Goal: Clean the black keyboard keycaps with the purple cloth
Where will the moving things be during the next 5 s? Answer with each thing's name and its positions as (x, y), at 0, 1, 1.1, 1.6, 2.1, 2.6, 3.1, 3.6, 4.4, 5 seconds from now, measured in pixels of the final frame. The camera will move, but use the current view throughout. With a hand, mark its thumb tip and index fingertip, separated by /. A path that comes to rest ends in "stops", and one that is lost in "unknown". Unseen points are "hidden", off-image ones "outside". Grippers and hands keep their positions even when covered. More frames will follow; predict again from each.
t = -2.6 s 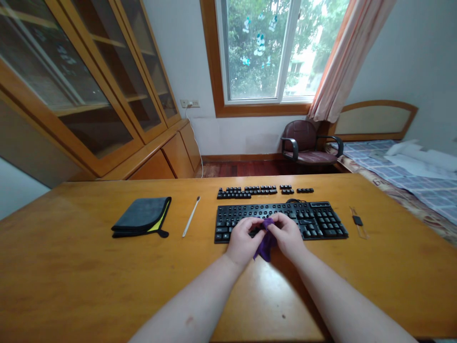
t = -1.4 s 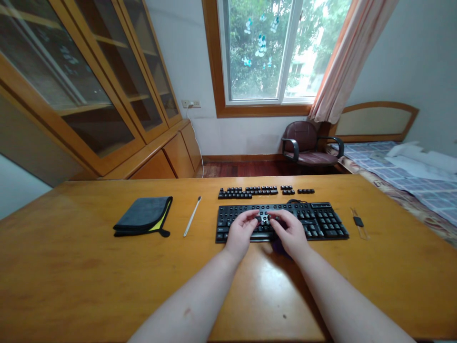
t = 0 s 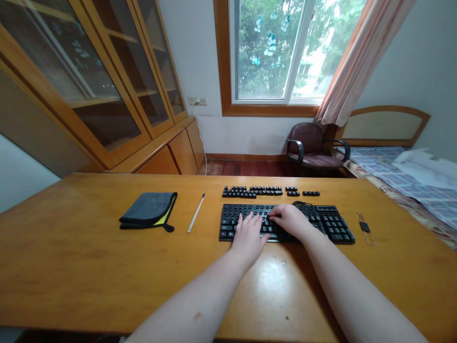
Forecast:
purple cloth: hidden hidden hidden hidden (294, 210) (285, 216) (273, 226) (266, 232) (268, 229) (271, 235)
black keycap: (255, 196) (255, 196) (255, 196) (254, 195) (254, 199) (266, 220) (267, 218) (265, 217) (259, 215) (267, 218)
left hand: (269, 236)/(264, 218) (268, 236)/(265, 218) (268, 236)/(265, 219) (269, 236)/(265, 218) (269, 235)/(265, 218) (264, 218)/(265, 213) (265, 221)/(266, 215) (265, 220)/(264, 214) (259, 216)/(257, 211) (267, 222)/(265, 214)
right hand: (272, 217)/(269, 217) (268, 211)/(269, 215) (268, 205)/(267, 206) (255, 199)/(254, 195) (256, 199)/(255, 198) (269, 223)/(266, 214) (278, 226)/(273, 214) (271, 219)/(272, 218) (279, 215)/(278, 217) (279, 214)/(281, 210)

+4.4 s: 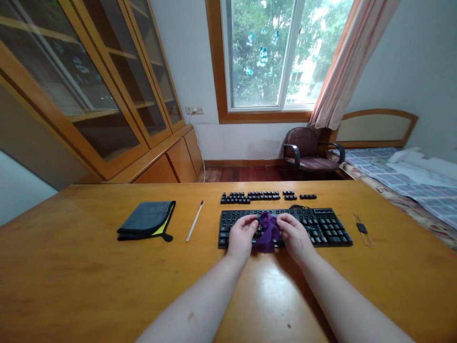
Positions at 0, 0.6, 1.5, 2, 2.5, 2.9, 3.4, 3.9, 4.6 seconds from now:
purple cloth: (267, 234) (270, 240) (267, 242) (268, 245) (268, 239) (268, 242) (267, 242) (268, 243) (272, 236)
black keycap: (258, 220) (266, 223) (264, 226) (266, 226) (263, 222) (265, 224) (264, 226) (265, 226) (262, 224)
left hand: (257, 221)/(256, 216) (266, 227)/(264, 219) (265, 228)/(263, 225) (267, 230)/(264, 225) (264, 226)/(262, 217) (266, 230)/(263, 222) (265, 228)/(263, 228) (265, 228)/(263, 225) (265, 228)/(258, 222)
right hand: (277, 219)/(277, 222) (277, 219)/(279, 215) (267, 232)/(267, 228) (270, 225)/(269, 227) (275, 221)/(269, 218) (271, 224)/(266, 223) (268, 231)/(267, 228) (270, 227)/(269, 227) (281, 221)/(273, 218)

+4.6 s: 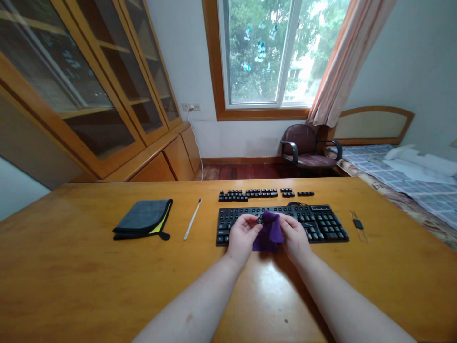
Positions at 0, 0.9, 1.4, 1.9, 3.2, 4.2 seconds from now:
purple cloth: (269, 233) (267, 240) (271, 236) (272, 244) hidden (303, 231)
left hand: (263, 225)/(256, 220) (263, 232)/(264, 223) (262, 228)/(257, 219) (262, 227)/(253, 220) (262, 234)/(256, 217) (259, 234)/(255, 216)
right hand: (278, 218)/(270, 215) (265, 228)/(269, 227) (275, 218)/(280, 220) (268, 227)/(267, 222) (263, 219)/(259, 217) (264, 224)/(259, 225)

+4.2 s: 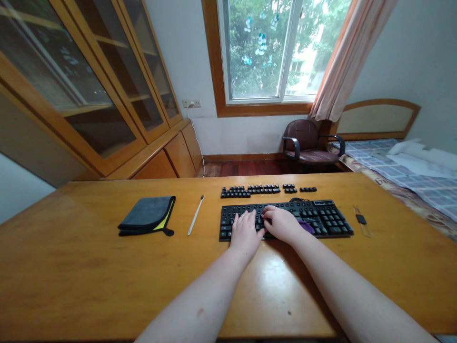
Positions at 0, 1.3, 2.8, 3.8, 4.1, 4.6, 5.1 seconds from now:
purple cloth: (306, 227) (284, 204) (280, 232) (265, 239) (266, 241) (268, 234) (267, 233)
black keycap: (249, 195) (248, 195) (259, 217) (262, 218) (265, 220) (263, 218) (262, 217)
left hand: (262, 230)/(257, 212) (264, 230)/(259, 215) (262, 222)/(259, 216) (263, 221)/(261, 217) (264, 224)/(265, 220) (265, 223)/(264, 215) (266, 222)/(263, 214)
right hand: (266, 220)/(262, 221) (250, 198)/(250, 199) (276, 221)/(280, 223) (267, 222)/(262, 213) (268, 223)/(265, 220) (270, 217)/(268, 217) (270, 218)/(266, 213)

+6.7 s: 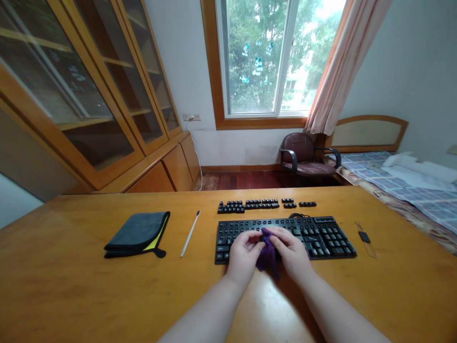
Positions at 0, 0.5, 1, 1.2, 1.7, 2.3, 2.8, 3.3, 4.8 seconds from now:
purple cloth: (268, 252) (272, 261) (270, 257) (271, 255) (270, 254) (276, 251) (275, 264) (282, 230) hidden
black keycap: (262, 237) (265, 240) (266, 239) (266, 240) (260, 235) (261, 232) (261, 236) (270, 228) hidden
left hand: (263, 243)/(261, 235) (263, 248)/(266, 238) (265, 245)/(265, 237) (266, 248)/(266, 238) (260, 239)/(261, 229) (257, 240)/(259, 225) (258, 241)/(258, 224) (262, 247)/(251, 228) (265, 250)/(255, 229)
right hand: (271, 237)/(265, 230) (267, 238)/(266, 241) (270, 234)/(270, 236) (269, 237)/(270, 237) (272, 233)/(270, 231) (270, 243)/(265, 232) (265, 244)/(259, 237) (272, 229)/(269, 225) (257, 224)/(256, 225)

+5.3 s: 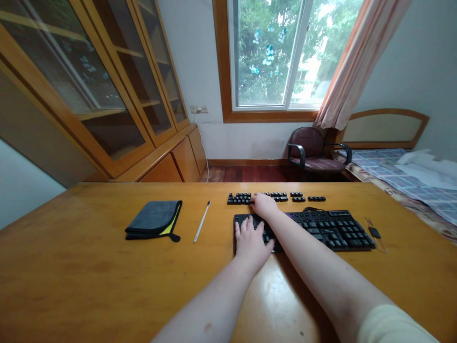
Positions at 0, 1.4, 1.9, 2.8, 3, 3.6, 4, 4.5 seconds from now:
purple cloth: hidden (287, 234) (281, 249) (270, 242) (270, 243) (271, 245) (276, 242) (276, 240)
black keycap: (251, 202) (268, 223) (274, 228) (270, 225) (270, 225) (273, 227) (274, 228) (271, 225)
left hand: (273, 240)/(263, 222) (266, 224)/(267, 220) (271, 228)/(273, 223) (270, 227)/(271, 224) (271, 228)/(272, 226) (271, 229)/(274, 227) (275, 233)/(272, 224) (271, 229)/(269, 221)
right hand: (252, 204)/(251, 204) (289, 232)/(282, 224) (280, 225)/(276, 215) (274, 231)/(268, 221) (275, 232)/(268, 221) (276, 233)/(270, 228) (280, 230)/(273, 227) (281, 231)/(277, 222)

